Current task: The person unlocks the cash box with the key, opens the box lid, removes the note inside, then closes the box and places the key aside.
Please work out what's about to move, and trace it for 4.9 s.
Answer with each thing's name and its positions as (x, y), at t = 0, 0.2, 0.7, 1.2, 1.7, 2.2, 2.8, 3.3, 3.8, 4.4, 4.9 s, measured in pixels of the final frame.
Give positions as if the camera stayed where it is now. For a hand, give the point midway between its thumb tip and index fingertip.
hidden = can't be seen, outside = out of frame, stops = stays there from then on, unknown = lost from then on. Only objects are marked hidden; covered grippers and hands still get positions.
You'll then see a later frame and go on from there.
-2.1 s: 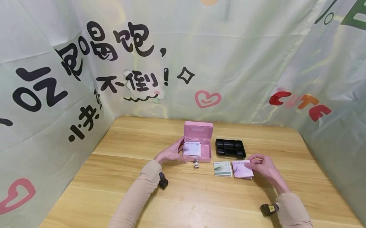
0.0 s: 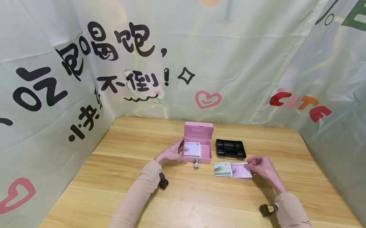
right hand: (250, 166) (252, 165) (250, 158) (241, 152) (231, 144) (224, 141) (216, 139) (213, 139) (208, 141) (202, 145) (200, 149)

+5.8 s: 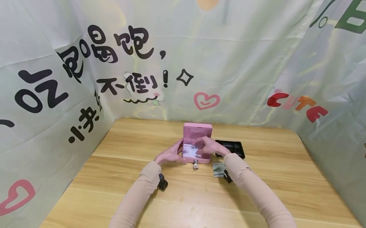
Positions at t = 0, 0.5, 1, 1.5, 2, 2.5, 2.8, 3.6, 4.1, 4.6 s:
folded pale blue banknote: (192, 151) (191, 151) (191, 151) (191, 151) (191, 150) (191, 149) (192, 149) (194, 146) (196, 143) (202, 145)
right hand: (197, 151) (196, 151) (196, 150) (197, 147) (198, 146) (198, 147) (199, 146) (201, 143) (204, 141) (211, 141)

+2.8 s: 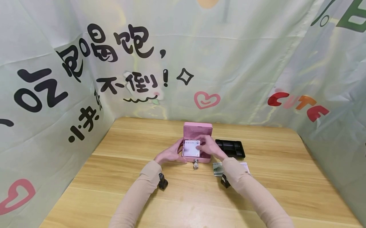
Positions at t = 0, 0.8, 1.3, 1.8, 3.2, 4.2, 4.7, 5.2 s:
folded pale blue banknote: (192, 148) (194, 145) (196, 143) (203, 145) (241, 151) (259, 162) (262, 165) (261, 167)
right hand: (199, 145) (201, 143) (204, 140) (211, 141) (251, 148) (267, 158) (270, 161) (269, 165)

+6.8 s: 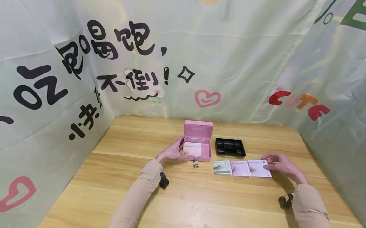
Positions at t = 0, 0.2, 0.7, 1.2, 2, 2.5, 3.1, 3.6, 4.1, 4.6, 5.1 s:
right hand: (268, 165) (268, 165) (268, 166) (271, 165) (266, 155) (255, 149) (238, 142) (223, 140) (213, 138) (208, 140) (200, 143)

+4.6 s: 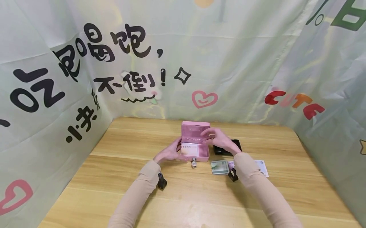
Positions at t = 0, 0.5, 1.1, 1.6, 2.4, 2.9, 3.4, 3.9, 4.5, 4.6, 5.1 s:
right hand: (205, 140) (198, 144) (194, 146) (194, 148) (194, 147) (194, 146) (194, 146) (194, 145) (196, 144) stops

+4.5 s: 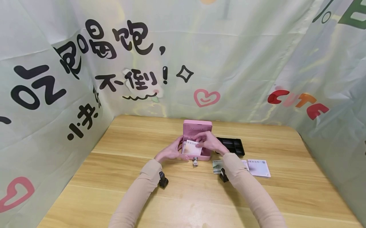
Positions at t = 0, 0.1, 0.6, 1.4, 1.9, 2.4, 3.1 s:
folded pale orange banknote: (193, 148) (193, 147) (193, 145) (195, 144) (197, 142) (205, 144) (226, 149)
right hand: (198, 143) (198, 143) (200, 143) (203, 141) (206, 140) (216, 142) (237, 147)

